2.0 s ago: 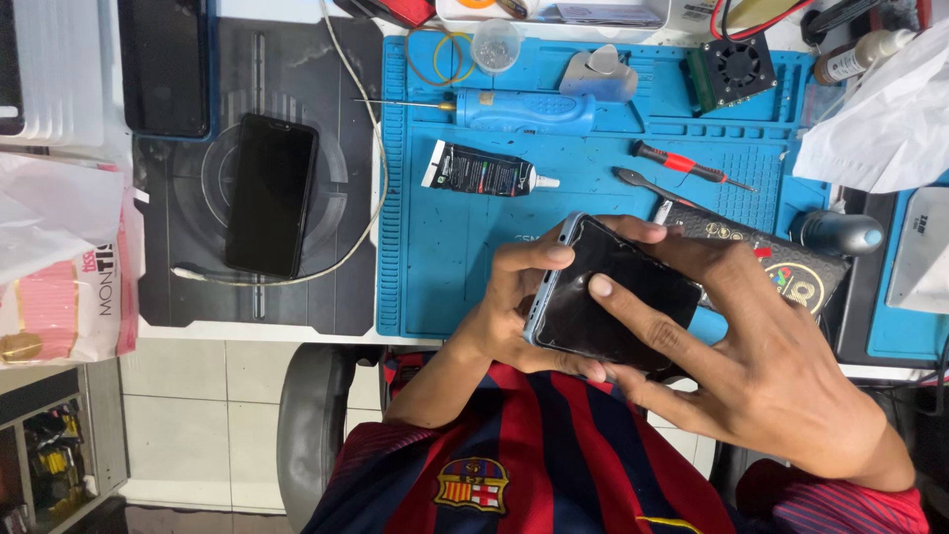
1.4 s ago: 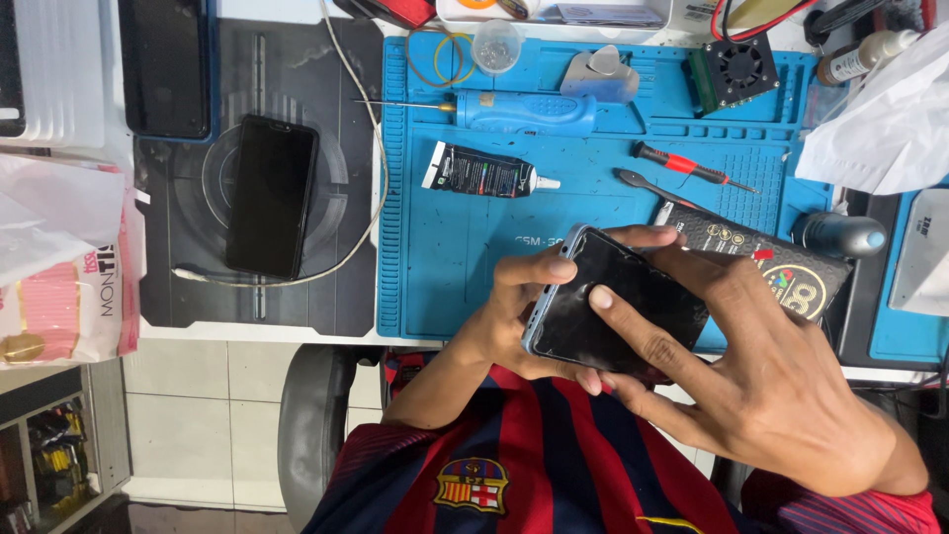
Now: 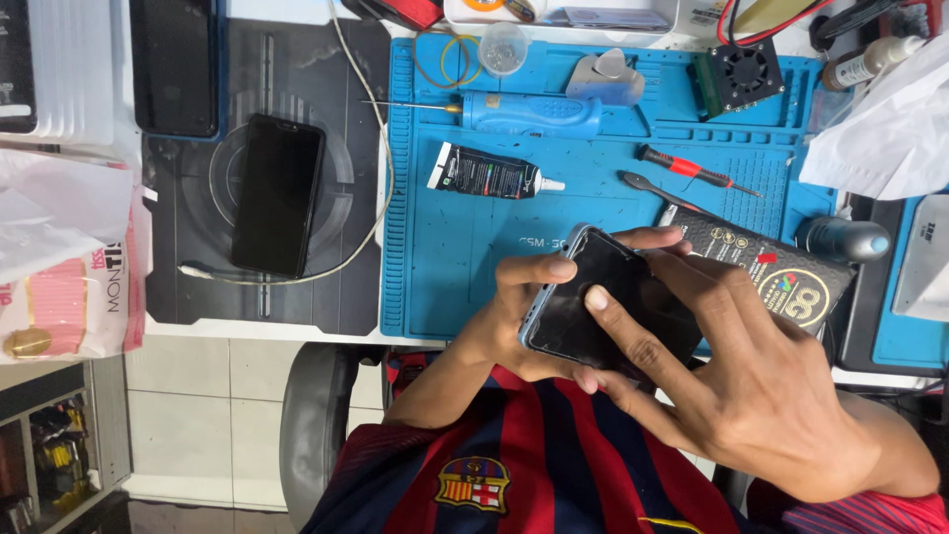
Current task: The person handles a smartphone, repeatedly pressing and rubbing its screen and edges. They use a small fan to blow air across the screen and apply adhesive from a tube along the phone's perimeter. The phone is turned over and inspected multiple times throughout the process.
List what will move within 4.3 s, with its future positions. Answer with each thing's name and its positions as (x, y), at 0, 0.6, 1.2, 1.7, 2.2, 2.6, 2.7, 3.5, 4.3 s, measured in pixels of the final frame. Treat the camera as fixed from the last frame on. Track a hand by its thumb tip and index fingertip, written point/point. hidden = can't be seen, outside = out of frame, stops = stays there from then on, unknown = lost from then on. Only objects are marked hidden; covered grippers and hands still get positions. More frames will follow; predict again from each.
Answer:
blue smartphone with cracked screen: (611, 306) (617, 307) (619, 298) (639, 295) (628, 294) (632, 283) (625, 280) (597, 292) (635, 165)
left hand: (592, 390)/(565, 272) (589, 387)/(571, 261) (584, 361)/(591, 215) (586, 285)/(603, 241) (615, 261)/(596, 214) (608, 223)/(606, 200) (602, 217)/(604, 195) (583, 199)/(591, 194) (523, 177)/(515, 140)
right hand: (603, 373)/(592, 285) (602, 370)/(595, 282) (581, 384)/(614, 273) (689, 270)/(747, 183) (676, 255)/(694, 227) (645, 235)/(670, 207) (643, 231)/(665, 205) (662, 230)/(659, 201) (702, 215)/(719, 180)

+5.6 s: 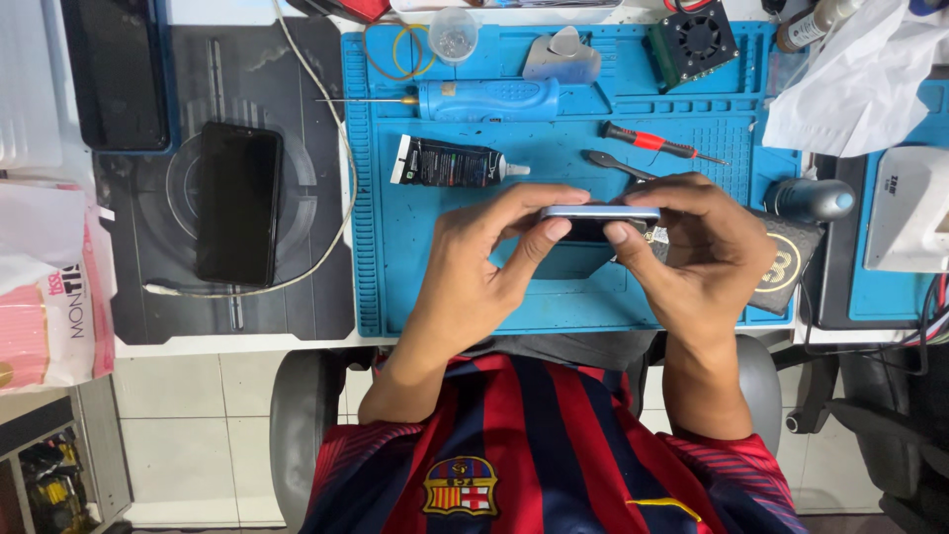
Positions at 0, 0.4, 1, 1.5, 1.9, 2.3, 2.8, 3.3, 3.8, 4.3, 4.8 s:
blue smartphone with cracked screen: (596, 225) (589, 225) (603, 236) (579, 236) (575, 228) (576, 224) (574, 220) (574, 221) (582, 236) (579, 252) (580, 288)
left hand: (566, 220)/(573, 192) (572, 217)/(572, 198) (577, 231)/(576, 201) (551, 235)/(561, 193) (531, 245)/(554, 168) (523, 258)/(559, 150) (519, 291)/(565, 145) (522, 289)/(564, 155) (539, 254)/(569, 201) (557, 225)/(562, 216) (505, 250)/(626, 250)
right hand: (616, 226)/(639, 201) (607, 226)/(628, 203) (613, 228)/(638, 208) (627, 224)/(630, 196) (605, 240)/(631, 177) (590, 271)/(636, 156) (575, 295)/(644, 154) (558, 291)/(639, 170) (613, 256)/(647, 205) (632, 231)/(646, 226) (663, 199)/(673, 193)

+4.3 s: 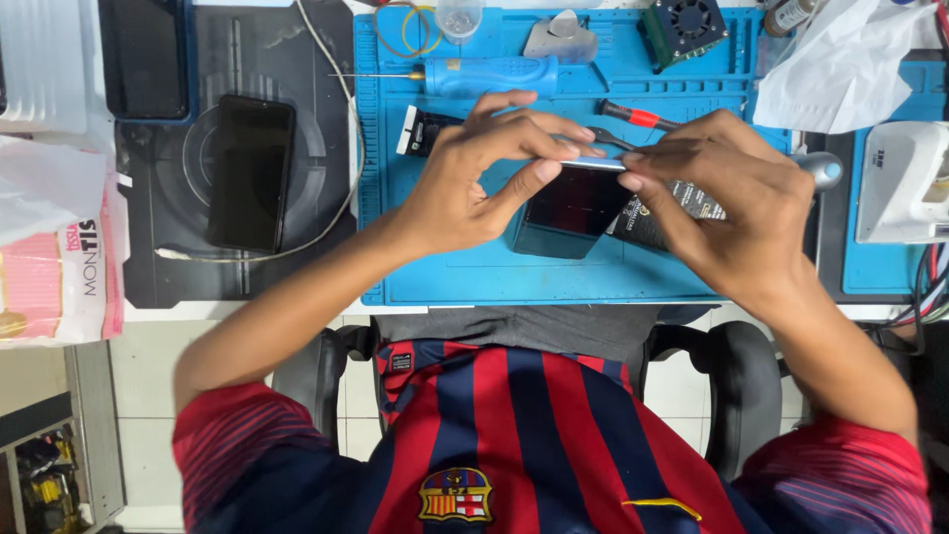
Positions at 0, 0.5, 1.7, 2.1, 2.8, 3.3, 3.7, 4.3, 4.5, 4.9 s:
blue smartphone with cracked screen: (578, 196) (579, 229) (539, 198) (556, 205) (540, 203) (535, 194) (499, 185) (471, 213) (473, 183) (534, 189)
left hand: (558, 171)/(563, 163) (506, 186)/(625, 198) (479, 172)/(568, 205) (516, 202)/(551, 183) (493, 172)/(566, 233) (490, 170)/(555, 228) (442, 182)/(503, 160) (399, 187)/(495, 182) (404, 165)/(510, 181) (466, 168)/(556, 188)
right hand: (630, 174)/(643, 165) (659, 137)/(668, 133) (507, 268)/(630, 120) (552, 192)/(747, 74) (551, 166)/(738, 56) (539, 162)/(719, 50) (471, 154)/(652, 5) (450, 199)/(581, 63) (465, 224)/(590, 83) (517, 227)/(700, 91)

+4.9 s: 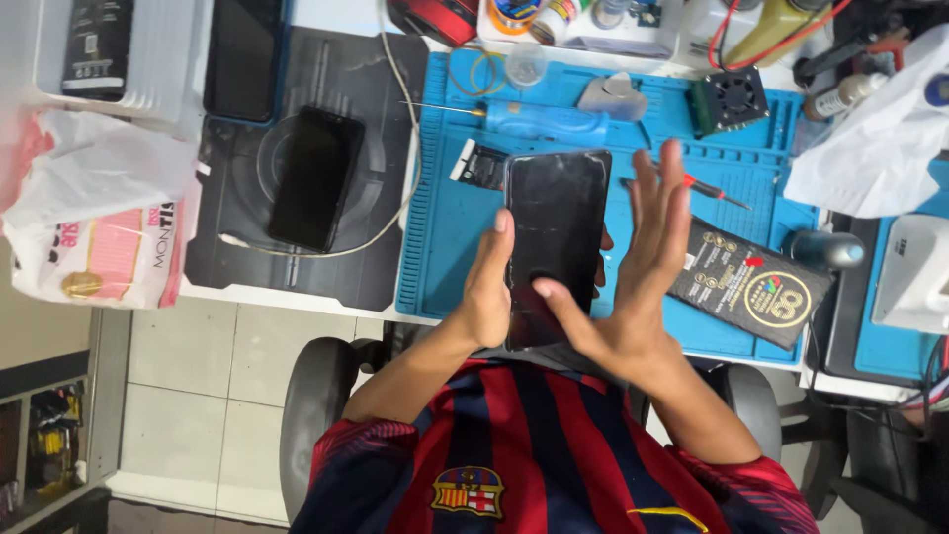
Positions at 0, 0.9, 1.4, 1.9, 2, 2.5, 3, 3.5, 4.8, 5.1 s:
blue smartphone with cracked screen: (555, 245) (564, 241) (559, 229) (566, 234) (569, 237) (551, 222) (554, 224) (557, 228) (575, 253) (575, 254)
left hand: (496, 219)/(575, 245) (515, 199)/(600, 234) (505, 202)/(588, 220) (520, 219)/(571, 220) (516, 214)/(572, 232) (495, 195)/(570, 201) (500, 190)/(579, 204) (506, 197)/(583, 218) (549, 219)/(541, 218) (520, 216)/(541, 219)
right hand: (536, 277)/(708, 189) (553, 272)/(719, 201) (549, 257)/(731, 185) (566, 219)/(742, 145) (571, 200)/(740, 132) (524, 234)/(669, 158) (535, 243)/(678, 167) (537, 247)/(664, 158) (597, 231)/(613, 212) (625, 237)/(620, 219)

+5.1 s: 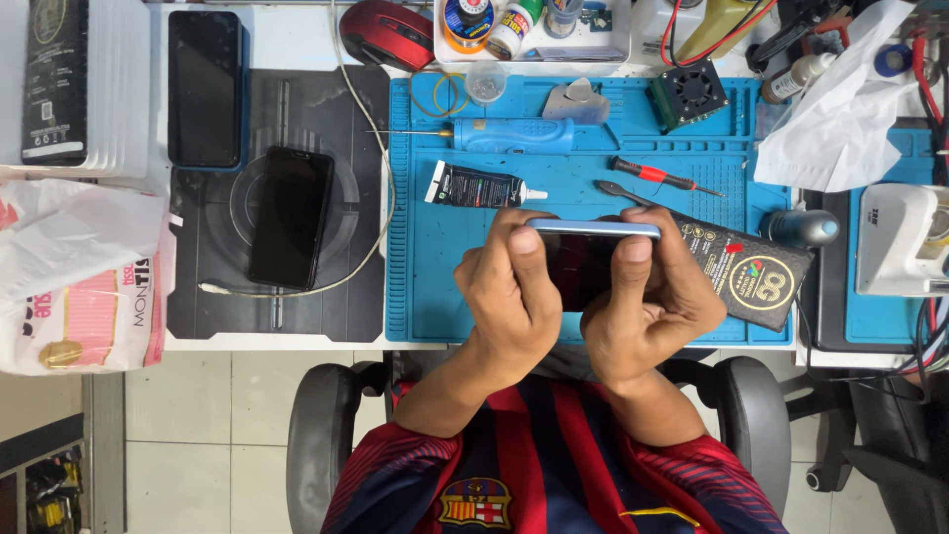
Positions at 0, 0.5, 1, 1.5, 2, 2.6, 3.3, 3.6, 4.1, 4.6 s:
blue smartphone with cracked screen: (587, 260) (586, 254) (542, 231) (566, 208) (590, 181) (565, 172) (584, 176) (588, 201) (584, 245) (585, 242)
left hand: (531, 227)/(550, 227) (535, 220)/(547, 220) (478, 171)/(499, 196) (520, 211)/(502, 127) (562, 286)/(511, 154) (572, 287)/(486, 139) (554, 274)/(516, 148) (548, 277)/(520, 133) (547, 281)/(550, 158) (552, 222)/(556, 181)
right hand: (635, 239)/(627, 221) (647, 219)/(638, 194) (577, 257)/(586, 216) (607, 274)/(596, 243) (635, 255)/(625, 225) (586, 277)/(624, 197) (631, 253)/(645, 208) (616, 276)/(684, 179) (618, 270)/(656, 148) (618, 226)/(653, 173)

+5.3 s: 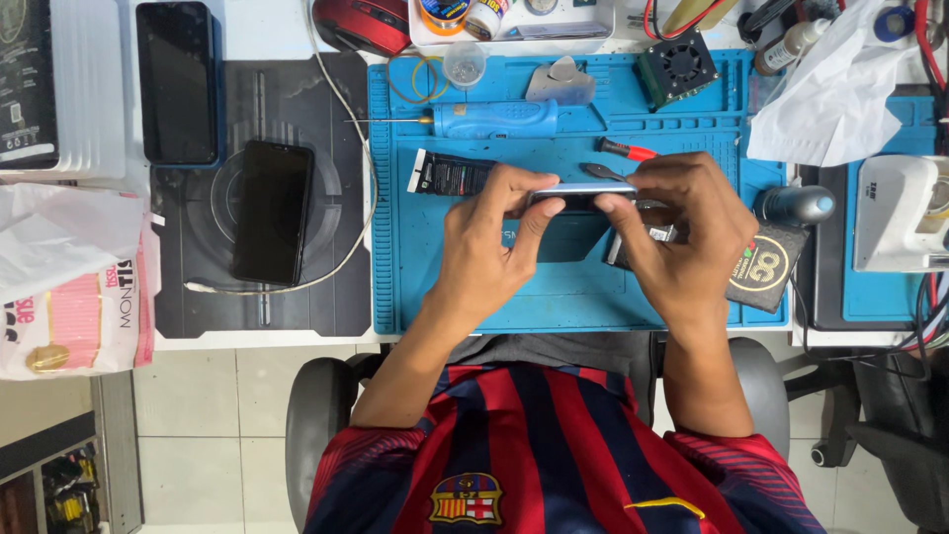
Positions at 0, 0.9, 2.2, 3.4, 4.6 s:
blue smartphone with cracked screen: (581, 199) (563, 198) (576, 219) (577, 216) (590, 209)
left hand: (561, 202)/(543, 183) (565, 200)/(541, 190) (525, 270)/(568, 176) (544, 293)/(564, 155) (591, 206)/(569, 189)
right hand: (596, 194)/(638, 181) (575, 203)/(621, 190) (596, 268)/(620, 170) (570, 289)/(632, 153) (624, 203)/(654, 197)

